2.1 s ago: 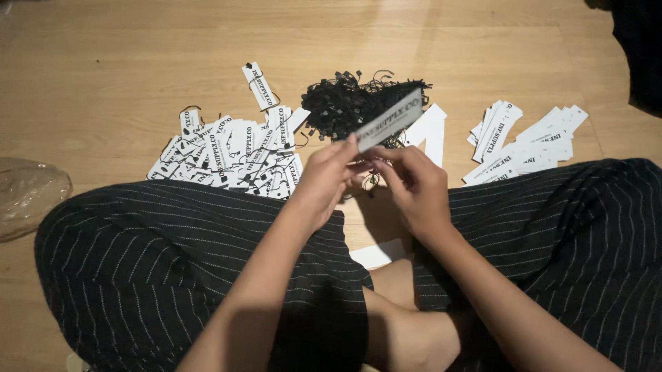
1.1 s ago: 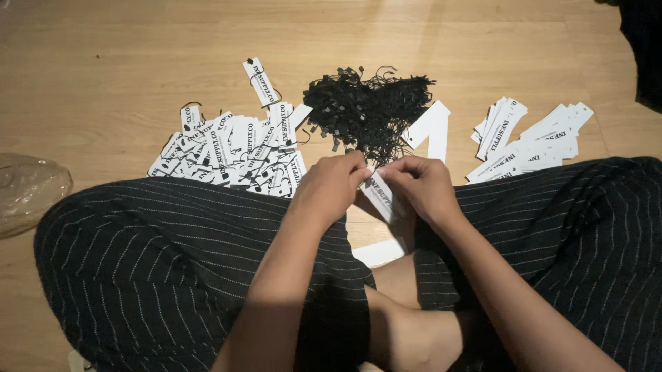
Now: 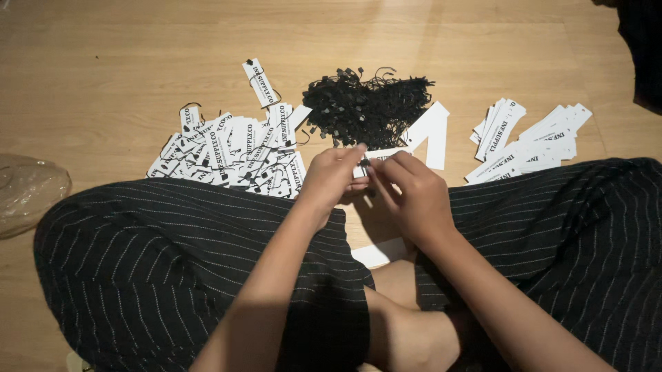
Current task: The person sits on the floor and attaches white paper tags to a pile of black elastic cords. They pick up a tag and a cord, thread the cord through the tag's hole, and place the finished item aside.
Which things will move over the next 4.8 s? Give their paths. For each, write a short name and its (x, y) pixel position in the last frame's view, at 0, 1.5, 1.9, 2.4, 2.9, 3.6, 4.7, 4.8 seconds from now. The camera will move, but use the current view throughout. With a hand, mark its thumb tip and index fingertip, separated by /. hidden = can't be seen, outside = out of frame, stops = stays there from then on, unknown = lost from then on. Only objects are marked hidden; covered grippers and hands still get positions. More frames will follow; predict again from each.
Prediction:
black elastic cord: hidden hidden (374, 166) (359, 174) (370, 181) (368, 176) (284, 123) (281, 128)
left hand: (365, 150)/(361, 158) (360, 143)/(366, 187) (371, 146)/(384, 172) (352, 143)/(357, 151) (370, 162)/(376, 175) (371, 176)/(375, 181) (282, 122)/(299, 127) (264, 123)/(289, 128)
right hand: (372, 171)/(374, 173) (379, 176)/(395, 139) (390, 173)/(392, 139) (369, 189)/(367, 173) (409, 158)/(402, 153) (377, 170)/(369, 159) (425, 131)/(424, 138) (406, 142)/(405, 148)

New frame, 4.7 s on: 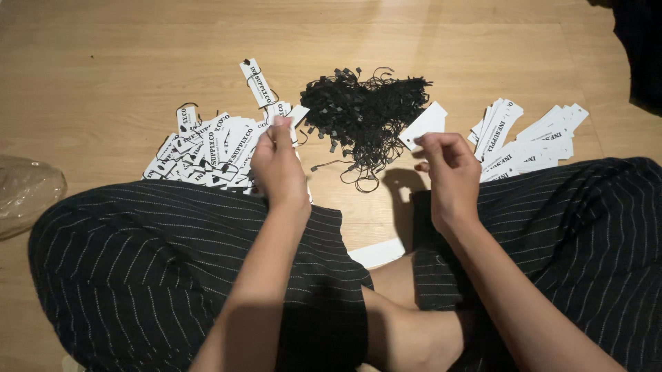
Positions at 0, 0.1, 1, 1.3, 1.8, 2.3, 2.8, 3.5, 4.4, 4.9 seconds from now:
white printed paper tag: (438, 128) (438, 128) (439, 139) (445, 151) (432, 129) (400, 160) (397, 193) (396, 187) (400, 189) (414, 190)
black elastic cord: (282, 124) (279, 129) (351, 162) (351, 162) (349, 157) (366, 149) (369, 163) (379, 156) (381, 158) (385, 161)
left hand: (280, 123)/(297, 127) (263, 123)/(288, 128) (370, 160)/(373, 166) (374, 160)/(374, 163) (376, 158)/(375, 160) (382, 152)/(380, 153) (385, 160)/(378, 158) (380, 161)/(371, 167) stops
right hand: (424, 132)/(423, 139) (405, 143)/(404, 149) (416, 167)/(434, 145) (435, 167)/(441, 171) (417, 144)/(440, 117) (392, 157)/(399, 148) (377, 161)/(373, 152) (375, 164)/(373, 154) (380, 171)/(380, 163) (388, 158)/(390, 163)

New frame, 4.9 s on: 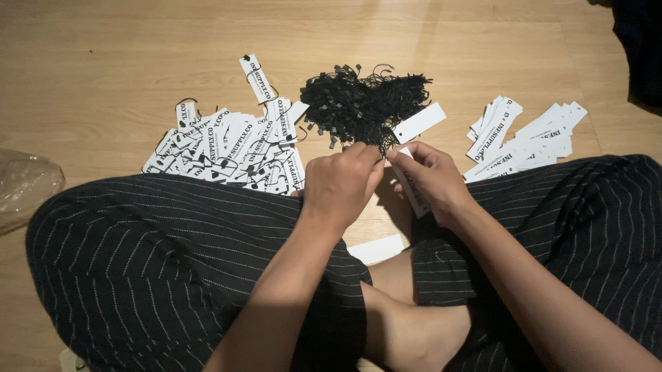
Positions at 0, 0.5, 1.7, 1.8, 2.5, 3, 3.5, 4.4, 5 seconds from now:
white printed paper tag: (413, 184) (409, 180) (394, 187) (398, 187) (393, 190) (381, 198) (382, 202) (387, 190) (386, 191)
black elastic cord: (384, 157) (369, 163) (376, 159) (377, 158) (384, 156) (365, 165) (365, 174) (362, 166) (361, 165)
left hand: (380, 159)/(374, 163) (382, 163)/(380, 163) (379, 161)/(375, 163) (381, 158)/(374, 158) (384, 161)/(374, 166) (371, 172)/(367, 169) (360, 183)/(363, 190) (369, 168)/(368, 180) (366, 169)/(367, 178)
right hand: (387, 155)/(389, 159) (407, 145)/(408, 140) (382, 176)/(382, 172) (382, 178)/(378, 163) (390, 161)/(373, 163) (378, 180)/(367, 168) (376, 186)/(366, 175) (382, 176)/(374, 164) (382, 178)/(371, 166)

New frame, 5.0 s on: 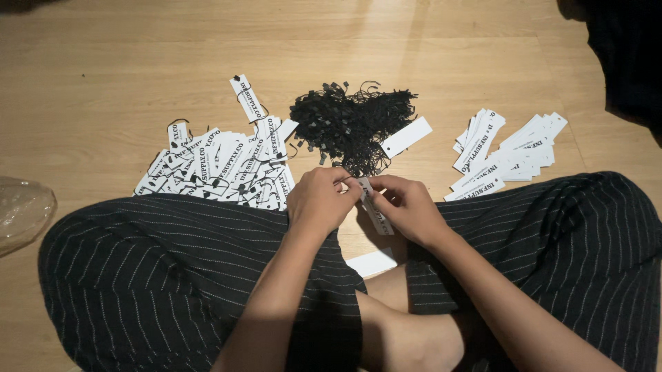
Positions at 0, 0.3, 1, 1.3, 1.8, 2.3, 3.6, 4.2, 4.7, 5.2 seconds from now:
white printed paper tag: (375, 206) (368, 211) (371, 212) (378, 204) (370, 210) (387, 202) (374, 148) (380, 167) (360, 155) hidden
black elastic cord: (350, 182) (351, 183) (364, 182) (394, 173) (386, 185) (374, 176) (347, 171) (366, 176) (349, 159) hidden
left hand: (354, 186)/(356, 194) (352, 186)/(355, 192) (369, 189)/(363, 189) (351, 152)/(351, 164) (382, 188)/(379, 190) (372, 179)/(375, 182) (341, 144)/(347, 153) (361, 162)/(359, 166) (319, 143)/(341, 162) (346, 175)/(351, 165)
right hand: (371, 193)/(360, 181) (379, 187)/(363, 187) (373, 180)/(370, 184) (408, 157)/(399, 163) (434, 151)/(428, 153) (389, 176)/(384, 175) (360, 199)/(361, 196) (379, 179)/(379, 176) (369, 163)/(359, 164) (252, 177)/(251, 176)

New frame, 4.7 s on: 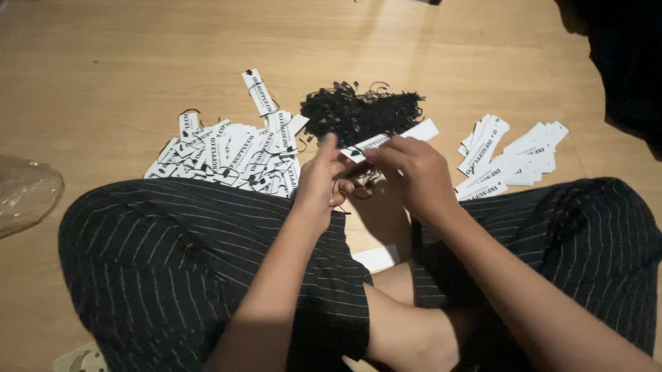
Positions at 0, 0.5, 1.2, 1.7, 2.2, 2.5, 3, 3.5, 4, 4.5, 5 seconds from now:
white printed paper tag: (419, 132) (419, 132) (419, 132) (419, 132) (419, 132) (419, 132) (419, 132) (412, 139) (419, 157) (402, 200) (403, 218)
black elastic cord: hidden hidden hidden (396, 169) (391, 179) (375, 190) (334, 166) (357, 157) (369, 172) (372, 186) (378, 204)
left hand: (329, 135)/(348, 156) (351, 169)/(357, 159) (354, 161)/(349, 125) (380, 181)/(384, 184) (365, 147)/(391, 179) (374, 181)/(378, 189) (301, 137)/(328, 132) (351, 149)/(367, 154) (366, 168)/(376, 171) (372, 188)/(379, 204) (380, 214)/(376, 236)
right hand: (377, 157)/(367, 157) (261, 166)/(259, 165) (347, 162)/(340, 168) (416, 160)/(411, 168) (399, 174)/(400, 183) (368, 207)/(380, 207) (369, 197)/(377, 201) (405, 164)/(397, 143) (415, 160)/(420, 157) (397, 195)/(392, 185) (405, 215)/(393, 210)

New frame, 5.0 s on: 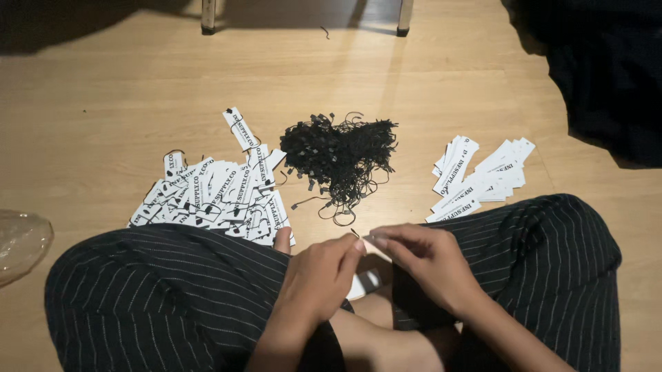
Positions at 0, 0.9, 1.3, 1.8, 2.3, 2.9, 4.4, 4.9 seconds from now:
white printed paper tag: (381, 246) (373, 238) (371, 237) (373, 231) (367, 227) (358, 235) (394, 258) (391, 247)
black elastic cord: (356, 234) (355, 220) (350, 218) (355, 215) (345, 217) (343, 215) (403, 228) (385, 173)
left hand: (358, 243)/(357, 264) (360, 232)/(351, 251) (357, 223)/(350, 255) (352, 219)/(360, 238) (350, 213)/(357, 225) (346, 216)/(350, 237) (343, 215)/(344, 214) (382, 235)/(359, 255)
right hand: (382, 243)/(372, 238) (369, 229)/(359, 219) (361, 224)/(352, 209) (368, 219)/(360, 207) (365, 218)/(355, 209) (362, 214)/(346, 212) (394, 199)/(385, 203) (391, 150)/(381, 146)

